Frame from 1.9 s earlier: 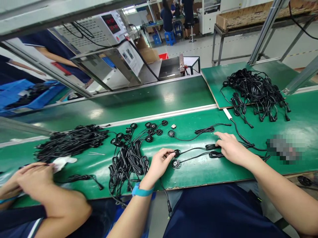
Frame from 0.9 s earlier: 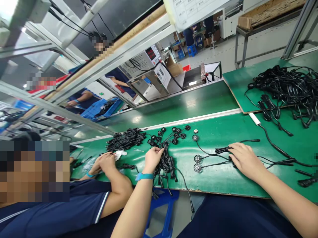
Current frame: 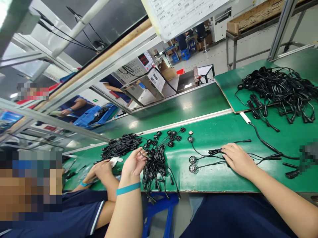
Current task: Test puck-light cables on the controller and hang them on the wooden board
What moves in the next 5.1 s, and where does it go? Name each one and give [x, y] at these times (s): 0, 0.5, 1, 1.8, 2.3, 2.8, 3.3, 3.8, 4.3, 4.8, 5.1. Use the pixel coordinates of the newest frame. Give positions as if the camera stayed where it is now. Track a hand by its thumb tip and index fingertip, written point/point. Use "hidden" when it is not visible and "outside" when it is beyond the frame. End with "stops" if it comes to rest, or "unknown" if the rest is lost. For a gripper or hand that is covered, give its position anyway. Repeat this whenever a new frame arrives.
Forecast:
black puck-light cable: [225, 163] [225, 163] [225, 163] [225, 163] [225, 163] [225, 163] [225, 163] [225, 163] [233, 160] [224, 163] [225, 164]
black puck-light cable: [158, 165] [204, 148] [229, 139] [236, 136] [240, 133] stops
small white square piece: [191, 132] [191, 132] [191, 132] [191, 132] [188, 138] [185, 145] [193, 167] [194, 168] [195, 168] [182, 167] hidden
left hand: [144, 148]/[140, 153] [182, 134]/[181, 137] [195, 133]/[197, 132] [186, 144]/[185, 145] [191, 132]/[191, 133] [184, 146]/[184, 146] [192, 171]/[193, 171] [193, 172]/[194, 172] [195, 173]/[195, 170] [185, 170]/[183, 166] [185, 159]/[182, 151]
right hand: [225, 154]/[221, 152] [199, 163]/[199, 141] [227, 143]/[229, 138] [241, 137]/[233, 136] [242, 160]/[237, 155] [245, 159]/[242, 156] [242, 159]/[239, 157] [242, 158]/[240, 156] [242, 159]/[240, 155] [236, 156]/[234, 153] unknown

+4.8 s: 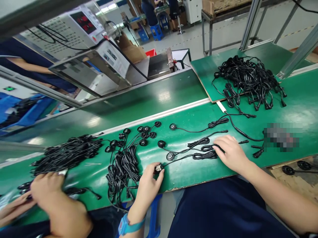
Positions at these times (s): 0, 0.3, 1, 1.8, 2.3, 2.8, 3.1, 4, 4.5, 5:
black puck-light cable: [204, 155] [205, 156] [205, 156] [205, 156] [205, 156] [202, 157] [203, 156] [210, 156] [212, 155] [214, 155]
black puck-light cable: [198, 143] [200, 140] [204, 134] stops
black puck-light cable: [218, 123] [218, 123] [218, 123] [204, 123] stops
small white square piece: [159, 168] hidden hidden [169, 167] stops
black controller lead with connector: [256, 147] [256, 147] [256, 147] [256, 147] [258, 147] [258, 149] [255, 149] [254, 151] [254, 152] [259, 153]
left hand: [163, 170]/[160, 165] [162, 157]/[158, 149] [178, 132]/[177, 126] [165, 129]/[163, 126] [193, 140]/[192, 137] [236, 156]/[232, 147] [235, 153]/[235, 155] [246, 151]/[246, 154] [249, 154]/[248, 156] [253, 155]/[251, 156]

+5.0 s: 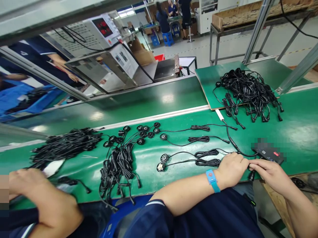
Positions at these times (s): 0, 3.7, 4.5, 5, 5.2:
small white square piece: [160, 167] [156, 168] [162, 158] stops
left hand: [245, 166]/[244, 167] [156, 169]/[160, 168] [164, 158]/[165, 156] [163, 158]/[165, 159] [164, 159]/[166, 159]

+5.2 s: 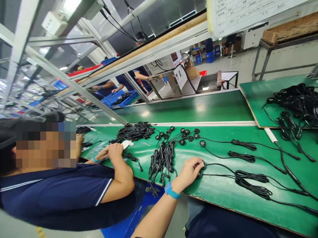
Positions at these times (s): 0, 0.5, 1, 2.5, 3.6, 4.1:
black puck-light cable: [253, 188] [253, 188] [244, 184] [247, 185] stops
left hand: [203, 165]/[204, 166] [231, 173]/[234, 168] [313, 221]/[298, 213] [310, 205]/[303, 206] [209, 168]/[202, 159] [207, 166]/[204, 159]

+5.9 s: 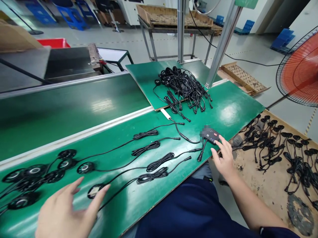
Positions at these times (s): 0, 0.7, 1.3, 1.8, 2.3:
right hand: [213, 150]/[214, 142] [200, 149]/[198, 150] [199, 150]/[197, 151] [200, 149]/[197, 148] [208, 150]/[206, 146]

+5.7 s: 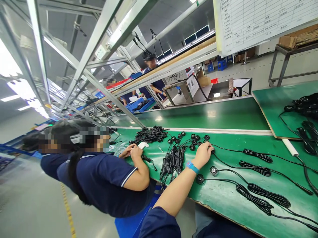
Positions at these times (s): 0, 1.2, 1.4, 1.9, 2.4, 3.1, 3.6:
black puck-light cable: [268, 194] [256, 189] [265, 194] [266, 194] [262, 190] [270, 191] [270, 191]
black puck-light cable: [255, 168] [255, 168] [255, 168] [255, 168] [255, 168] [269, 179] [274, 183]
left hand: [212, 148]/[212, 149] outside/[310, 220] outside outside outside outside outside

